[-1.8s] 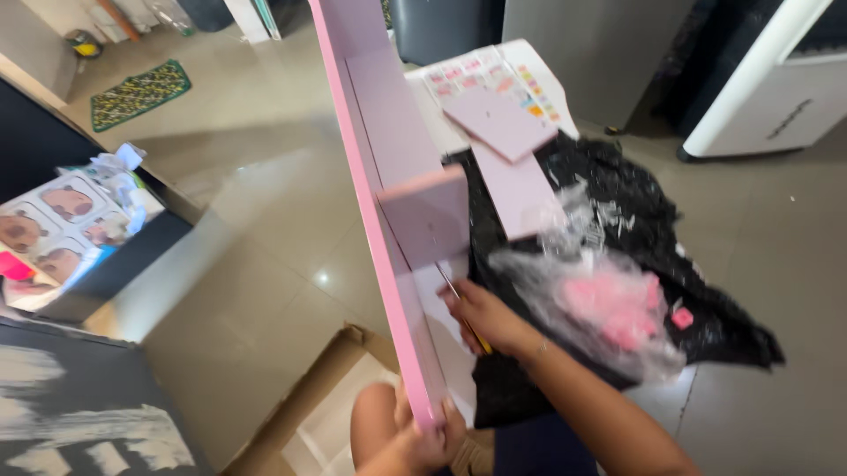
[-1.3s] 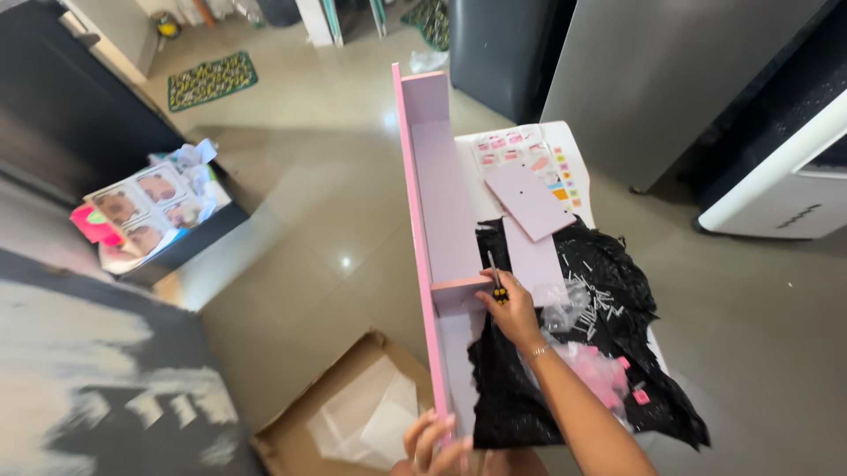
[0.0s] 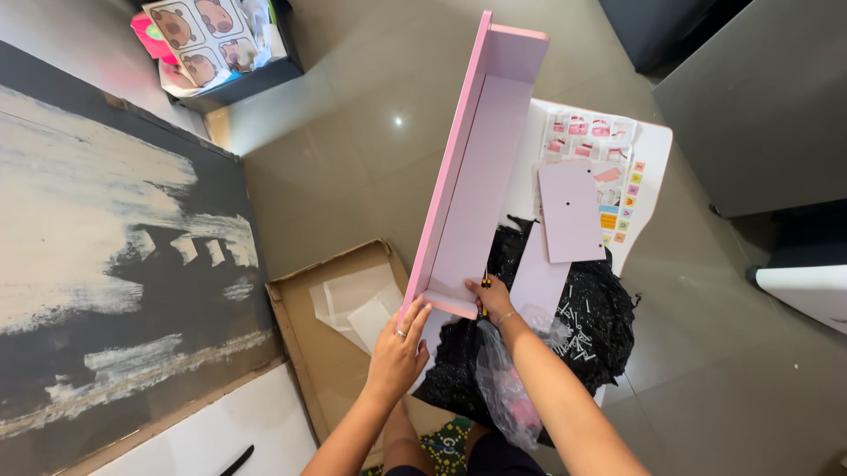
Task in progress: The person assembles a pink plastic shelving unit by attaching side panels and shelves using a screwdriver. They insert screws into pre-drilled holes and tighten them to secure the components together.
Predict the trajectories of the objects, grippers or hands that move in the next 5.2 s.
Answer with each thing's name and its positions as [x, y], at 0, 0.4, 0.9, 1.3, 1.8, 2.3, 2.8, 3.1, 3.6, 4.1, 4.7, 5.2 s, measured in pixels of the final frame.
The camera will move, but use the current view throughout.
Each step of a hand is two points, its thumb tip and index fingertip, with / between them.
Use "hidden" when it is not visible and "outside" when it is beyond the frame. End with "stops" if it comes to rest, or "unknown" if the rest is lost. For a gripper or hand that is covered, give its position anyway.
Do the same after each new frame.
yellow and black screwdriver: [486, 283] [486, 277] [491, 264] [489, 274] [498, 263] [557, 262] [616, 257] [611, 252] [618, 263] [636, 409] outside [564, 422]
small pink panel with holes: [570, 212] [570, 212] [570, 212] [570, 212] [570, 212] [570, 212] [572, 214] [569, 211] [566, 230] [558, 331] [477, 433] [486, 450]
left hand: [423, 345]/[427, 307] [419, 343]/[425, 304] [416, 347]/[423, 310] [409, 323]/[402, 294] [413, 326]/[408, 299] [440, 326]/[424, 290] [550, 342]/[562, 305] [539, 348]/[545, 312] [541, 339]/[540, 306] [507, 375]/[497, 347] [410, 456]/[425, 411] outside/[446, 456]
right hand: [466, 284]/[472, 284] [461, 281]/[479, 280] [465, 273]/[495, 260] [475, 277]/[476, 269] [485, 267]/[483, 257] [539, 257]/[549, 251] [586, 252]/[605, 252] [585, 244]/[598, 249] [598, 256]/[606, 260] [615, 405]/[618, 400] outside [554, 446]/[549, 421]

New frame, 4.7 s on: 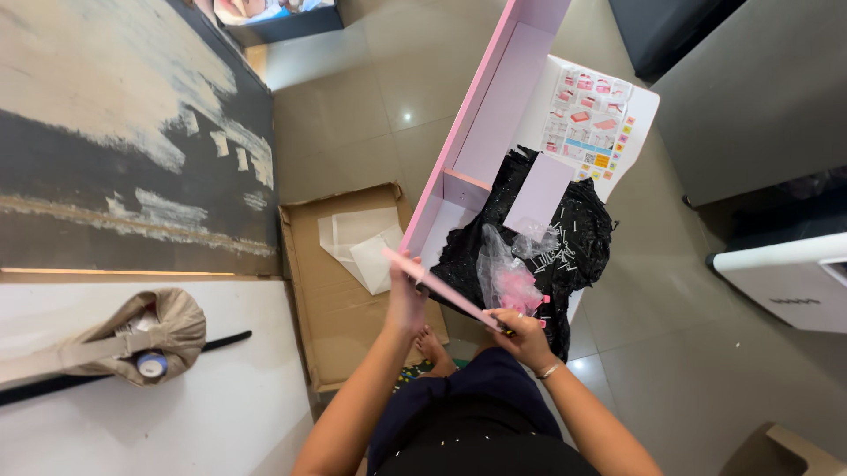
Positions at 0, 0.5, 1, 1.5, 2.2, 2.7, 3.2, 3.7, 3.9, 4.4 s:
yellow and black screwdriver: [519, 327] [516, 289] [514, 272] [512, 258] [514, 267] [497, 296] [471, 321] [455, 316] [453, 312] [471, 287]
small pink panel with holes: [443, 288] [447, 304] [433, 300] [449, 287] [453, 292] [436, 297] [405, 308] [405, 291] [404, 287] [393, 292]
black plastic bag: [543, 251] [543, 251] [544, 232] [559, 236] [554, 239] [538, 238] stops
clear bag of pink parts: [511, 278] [511, 278] [515, 266] [538, 280] [547, 276] [534, 268] stops
left hand: [390, 264]/[406, 251] [422, 324]/[414, 297] [424, 328]/[406, 303] [438, 315]/[423, 292] [446, 312]/[429, 291] [447, 324]/[438, 305] [428, 330]/[435, 318] [410, 298]/[379, 290] [409, 304]/[384, 292] [402, 317]/[375, 306]
right hand: [492, 331]/[493, 315] [504, 306]/[504, 288] [482, 290]/[459, 270] [517, 265]/[504, 256] [515, 278]/[507, 260] [485, 304]/[481, 296] [452, 303]/[458, 299] [440, 298]/[443, 294] [441, 296]/[445, 293] [470, 292]/[465, 281]

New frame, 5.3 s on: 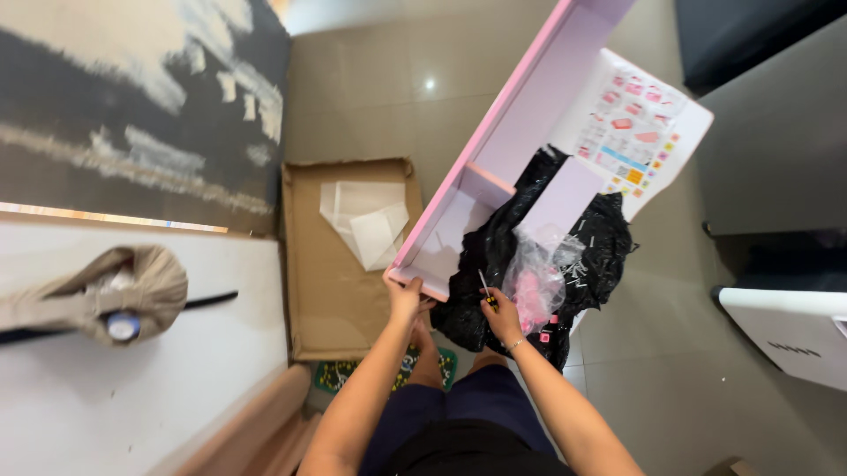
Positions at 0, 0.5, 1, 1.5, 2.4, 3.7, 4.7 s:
yellow and black screwdriver: [491, 299] [601, 278] [616, 241] [603, 227] [589, 223] [584, 239] [621, 226]
right hand: [482, 301]/[483, 289] [592, 272]/[597, 269] [603, 233]/[615, 237] [591, 219]/[598, 221] [580, 222]/[584, 221] [582, 245]/[580, 235] [602, 221]/[607, 221]

